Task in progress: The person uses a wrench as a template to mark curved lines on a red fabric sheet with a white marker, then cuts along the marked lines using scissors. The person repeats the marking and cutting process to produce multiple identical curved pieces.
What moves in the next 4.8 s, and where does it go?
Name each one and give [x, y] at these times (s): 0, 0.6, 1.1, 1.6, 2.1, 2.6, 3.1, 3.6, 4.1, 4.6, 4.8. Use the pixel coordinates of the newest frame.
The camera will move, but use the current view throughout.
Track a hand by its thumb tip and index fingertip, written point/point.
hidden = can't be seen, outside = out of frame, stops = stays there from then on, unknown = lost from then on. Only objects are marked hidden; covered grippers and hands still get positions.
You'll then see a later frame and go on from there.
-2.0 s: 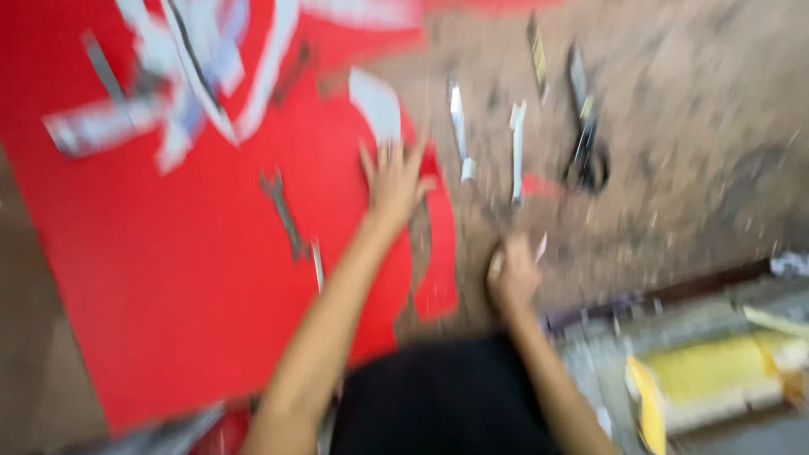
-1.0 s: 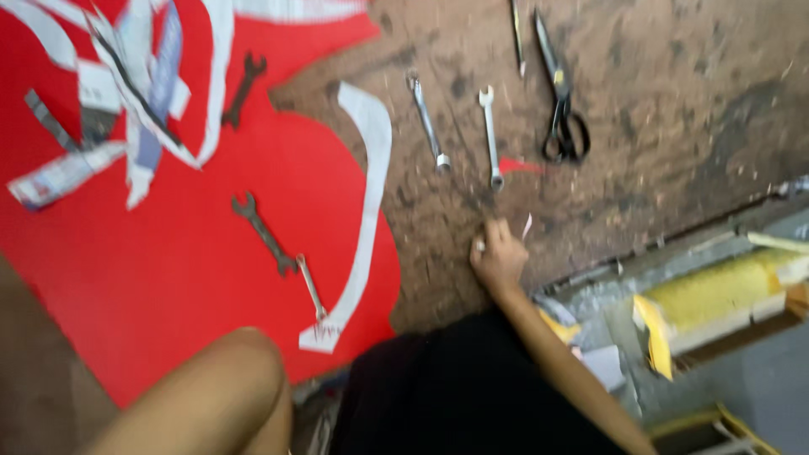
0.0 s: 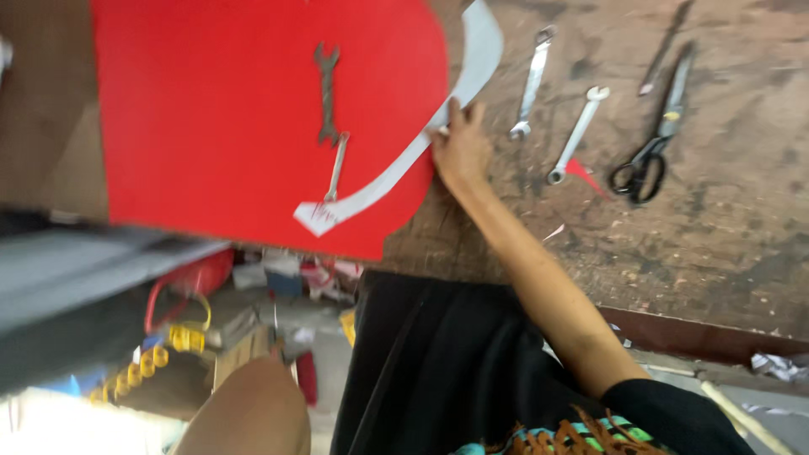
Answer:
long curved white paper template: [423, 142] [411, 144] [422, 133] [348, 147] [281, 159] outside outside outside outside hidden hidden
purple and white newspaper strip template: outside outside outside outside outside outside outside outside [323, 35] [335, 124] [355, 131]
white marker stick: [441, 131] [434, 133] [455, 166] [385, 199] [326, 164] hidden hidden hidden hidden [342, 148] [358, 181]
left hand: [270, 207]/[259, 182] [213, 247]/[189, 207] [415, 164]/[412, 135] [347, 194]/[363, 148] [288, 187]/[296, 152] outside outside outside [267, 29]/outside [296, 147]/[286, 104] [326, 144]/[323, 110]
right hand: [433, 132]/[455, 101] [433, 127]/[436, 118] [451, 158]/[460, 138] [367, 184]/[371, 176] [306, 140]/[313, 158] [393, 121]/[402, 117] [393, 145]/[399, 129] [390, 146]/[396, 131] [382, 140]/[390, 123] [334, 149]/[341, 135] [330, 183]/[340, 159]

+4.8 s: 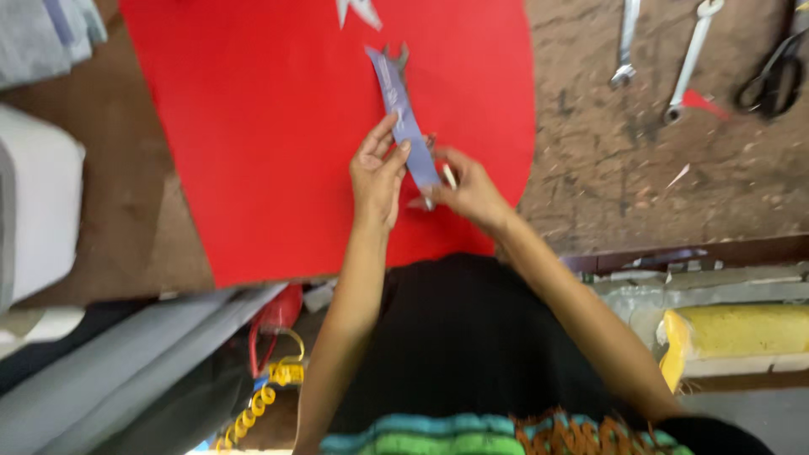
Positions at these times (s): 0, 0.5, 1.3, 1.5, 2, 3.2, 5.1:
purple and white newspaper strip template: [406, 126] [496, 114] [542, 114] [554, 107] [554, 115] [497, 132] [496, 139]
white marker stick: [450, 177] [515, 203] [584, 216] [578, 200] [562, 175] [559, 180] hidden
left hand: [408, 147]/[394, 114] [451, 88]/[472, 55] [511, 67]/[496, 71] [471, 82]/[467, 95] [484, 113]/[482, 85] [490, 146]/[482, 75] unknown
right hand: [424, 188]/[423, 159] [496, 202]/[494, 192] [569, 207]/[562, 199] [559, 192]/[556, 183] [543, 172]/[543, 162] [549, 176]/[558, 152] [505, 210]/[507, 179]

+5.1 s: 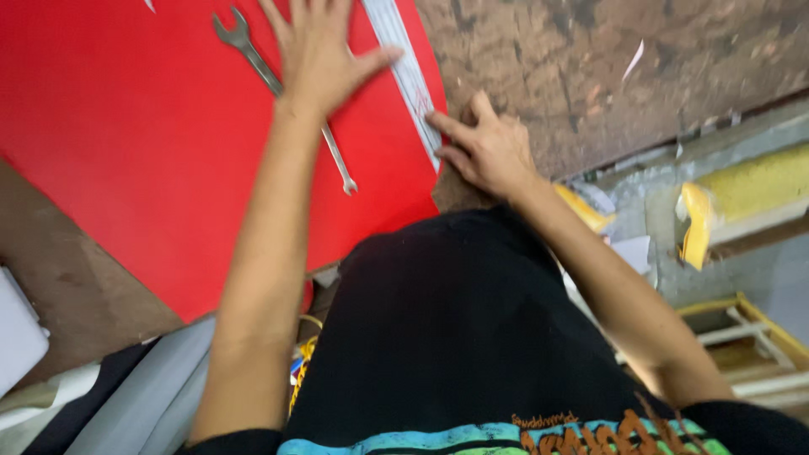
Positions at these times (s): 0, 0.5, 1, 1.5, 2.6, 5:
purple and white newspaper strip template: [407, 70] [382, 13] outside outside stops
pointed white paper template: hidden hidden outside outside [388, 37] [402, 27]
white marker stick: hidden [484, 97] [449, 29] [448, 28] [456, 92] outside
right hand: [441, 154]/[431, 117] [462, 73]/[461, 49] [436, 7]/outside [438, 1]/outside [424, 102]/[435, 49] outside

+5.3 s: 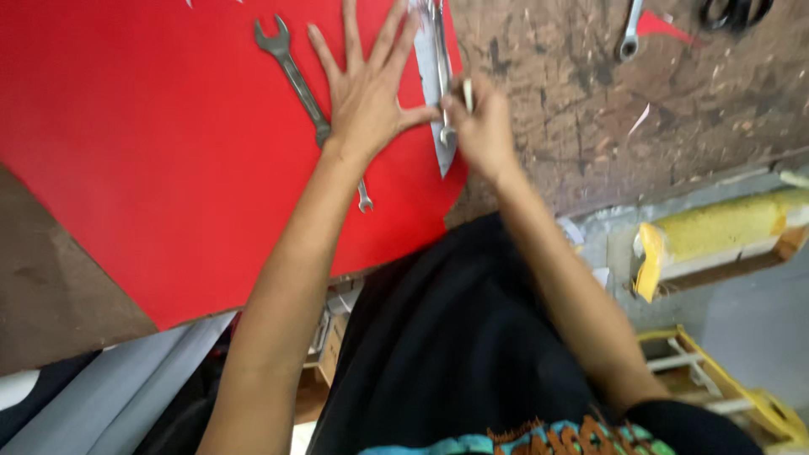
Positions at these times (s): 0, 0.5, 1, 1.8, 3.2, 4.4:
pointed white paper template: [431, 76] [426, 63] [439, 96] [433, 71] [433, 71] [444, 89]
shiny silver combination wrench: [441, 63] [435, 65] [445, 96] stops
white marker stick: [468, 95] [461, 107] [484, 130] [606, 102] [586, 93] [586, 93]
large black scissors: [736, 13] [736, 13] [736, 13] [736, 13] outside [499, 233]
left hand: [439, 125]/[410, 9] [433, 133]/[410, 8] [432, 127]/[404, 32] [376, 112]/[363, 71] [416, 191]/[418, 170] [436, 161]/[427, 85]
right hand: [449, 91]/[456, 86] [441, 106]/[449, 89] [463, 123]/[467, 106] [591, 109]/[599, 103] [714, 41]/outside [523, 273]/[502, 272]

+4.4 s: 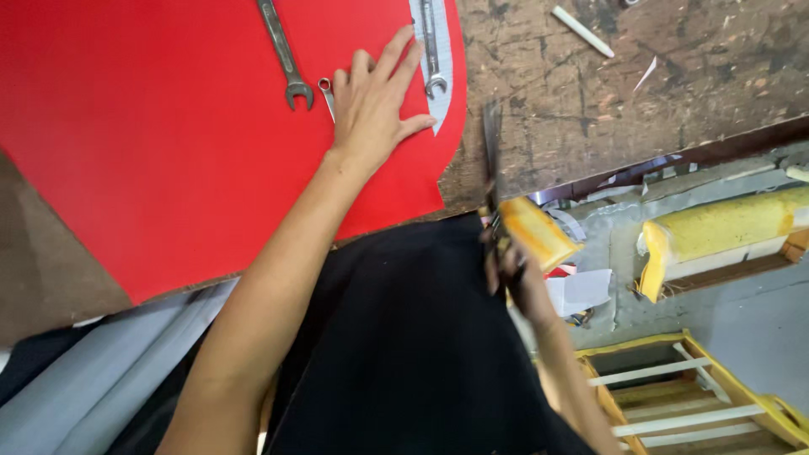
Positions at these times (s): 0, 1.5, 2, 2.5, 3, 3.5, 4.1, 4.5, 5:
pointed white paper template: [435, 48] [439, 67] [442, 74] [440, 70] [447, 74] [446, 64] [443, 36] stops
large black scissors: [494, 202] [461, 194] [466, 171] [471, 148] [475, 124] [474, 96] [473, 67] [472, 45] [468, 20]
left hand: [427, 128]/[417, 42] [428, 141]/[416, 56] [428, 144]/[419, 60] [430, 145]/[419, 61] [431, 144]/[422, 62] [433, 145]/[422, 63] [440, 98]/[421, 26] [422, 61]/outside [424, 64]/outside
right hand: [521, 250]/[498, 251] [456, 252]/[451, 234] [463, 237]/[459, 219] [473, 222]/[466, 205] [487, 202]/[479, 187] [492, 177]/[482, 165] [493, 162]/[485, 148] [498, 144]/[488, 131] [502, 125]/[491, 113]

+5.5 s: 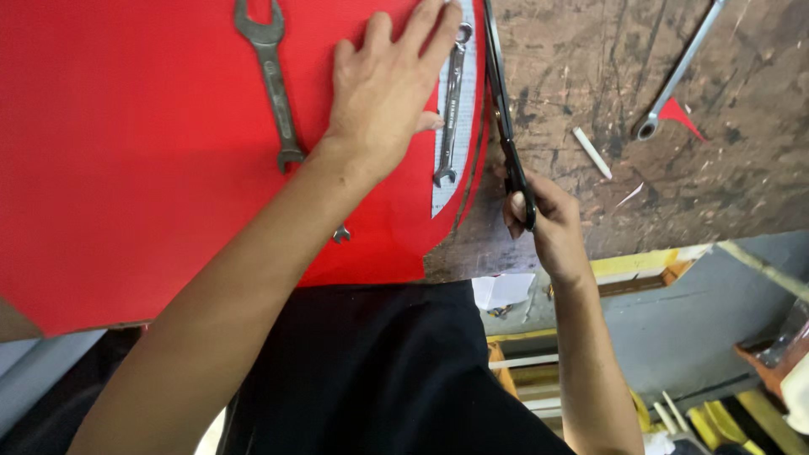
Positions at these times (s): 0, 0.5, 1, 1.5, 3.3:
pointed white paper template: [459, 101] [458, 85] [455, 85] [452, 83] [427, 114]
large black scissors: [504, 114] [510, 90] [513, 70] [514, 50] [514, 211]
left hand: [428, 126]/[447, 3] [426, 126]/[451, 3] [423, 132]/[446, 13] [421, 129]/[444, 6] [93, 106]/[88, 92]
right hand: [511, 197]/[498, 177] [526, 173]/[513, 150] [537, 151]/[523, 132] [540, 132]/[528, 110] [544, 271]/[521, 254]

